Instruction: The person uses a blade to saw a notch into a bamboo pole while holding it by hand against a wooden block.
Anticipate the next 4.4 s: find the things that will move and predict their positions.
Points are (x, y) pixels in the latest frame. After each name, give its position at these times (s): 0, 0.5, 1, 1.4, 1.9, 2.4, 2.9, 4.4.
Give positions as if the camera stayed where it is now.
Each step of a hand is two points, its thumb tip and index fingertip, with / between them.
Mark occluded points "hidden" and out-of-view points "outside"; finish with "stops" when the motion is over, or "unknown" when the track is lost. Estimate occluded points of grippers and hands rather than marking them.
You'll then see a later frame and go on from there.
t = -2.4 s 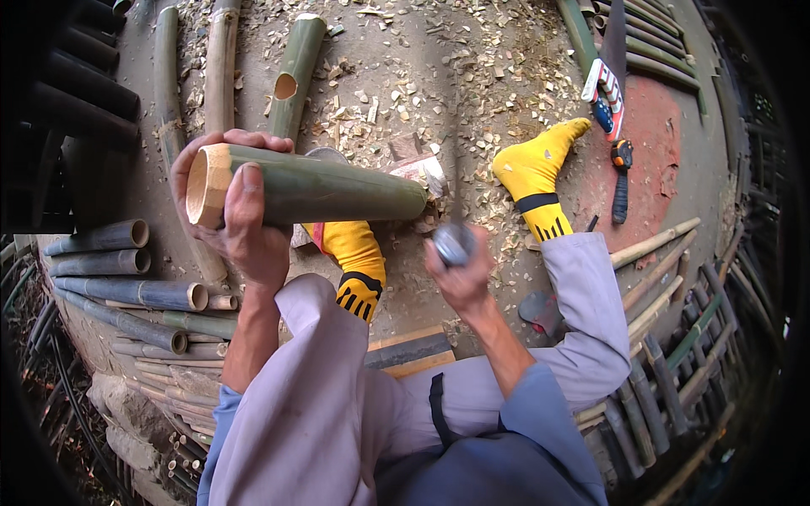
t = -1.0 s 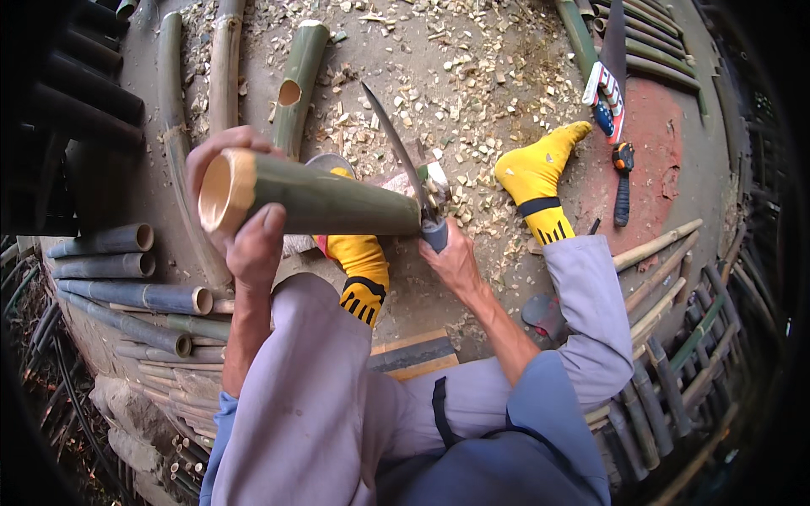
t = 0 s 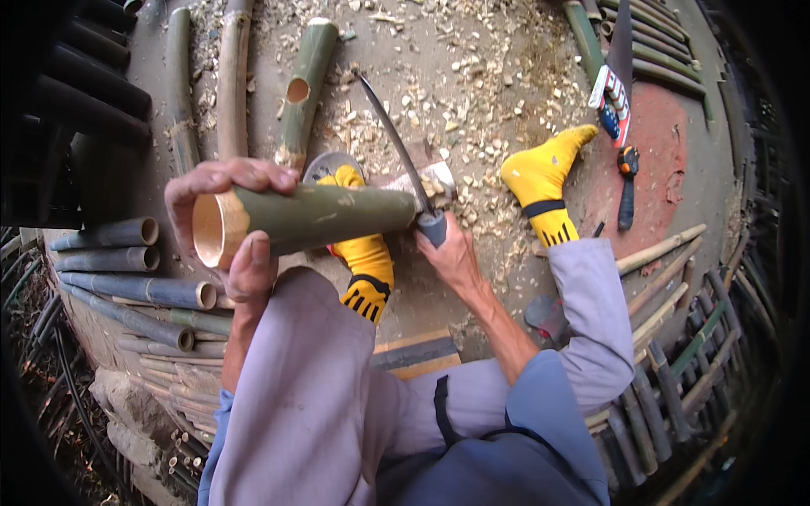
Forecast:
green bamboo tube with oval hole: (308, 218) (302, 211) (294, 209) (301, 210) (294, 208) (293, 218) (291, 209) (297, 211)
machete with gray handle: (405, 161) (393, 161) (429, 136) (416, 145) (448, 128) (437, 143) (423, 140) (432, 129)
left hand: (252, 247)/(210, 175) (263, 243)/(201, 155) (218, 201)/(186, 160) (243, 195)/(195, 157) (217, 223)/(191, 164) (225, 240)/(193, 169) (191, 210)/(180, 159) (223, 210)/(189, 174)
right hand: (415, 236)/(431, 223) (410, 244)/(429, 230) (416, 257)/(442, 233) (417, 253)/(437, 236) (421, 249)/(442, 231) (413, 250)/(436, 232) (421, 252)/(443, 232) (424, 247)/(446, 227)

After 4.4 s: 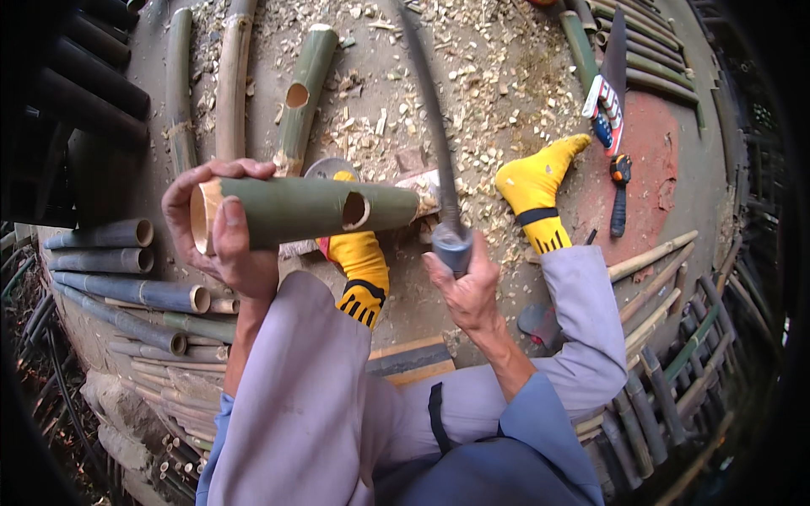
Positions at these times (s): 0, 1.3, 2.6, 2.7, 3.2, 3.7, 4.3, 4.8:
green bamboo tube with oval hole: (306, 210) (305, 200) (309, 209) (307, 207) (309, 193) (304, 208) (313, 209) (320, 208)
machete with gray handle: (438, 137) (418, 164) (409, 169) (412, 169) (404, 166) (468, 137) (428, 195) (427, 155)
left hand: (232, 205)/(199, 167) (192, 176)/(182, 148) (228, 211)/(211, 157) (224, 214)/(208, 157) (210, 172)/(193, 141) (230, 201)/(188, 166) (248, 209)/(202, 167) (258, 216)/(212, 171)
right hand: (426, 253)/(448, 234) (427, 243)/(444, 233) (427, 247)/(444, 238) (431, 248)/(448, 238) (418, 248)/(437, 232) (436, 264)/(459, 237) (424, 252)/(446, 233) (423, 234)/(437, 229)

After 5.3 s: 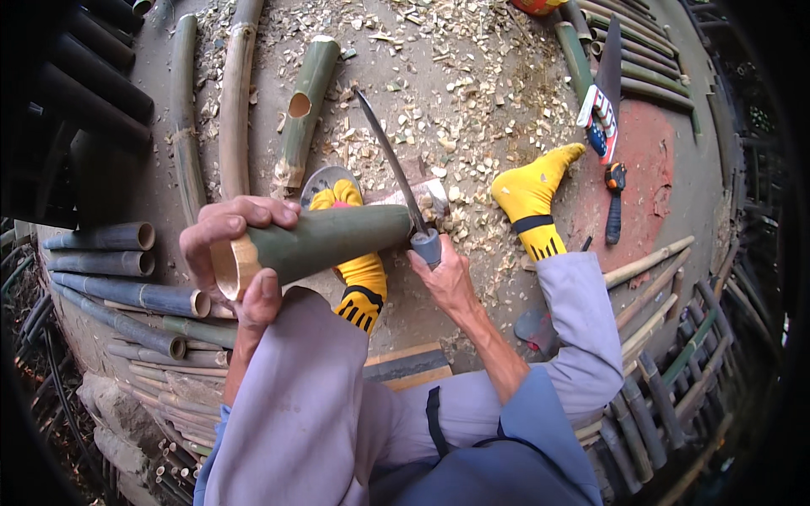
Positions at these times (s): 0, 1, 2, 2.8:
green bamboo tube with oval hole: (316, 242) (307, 231) (256, 121) (256, 121)
machete with gray handle: (400, 175) (407, 168) (419, 167) (610, 166)
left hand: (274, 281)/(230, 218) (220, 259)/(200, 216) (267, 204)/(284, 195) (271, 206)/(267, 198)
right hand: (413, 250)/(429, 241) (408, 242)/(427, 232) (424, 243)/(436, 237) (588, 190)/(607, 192)

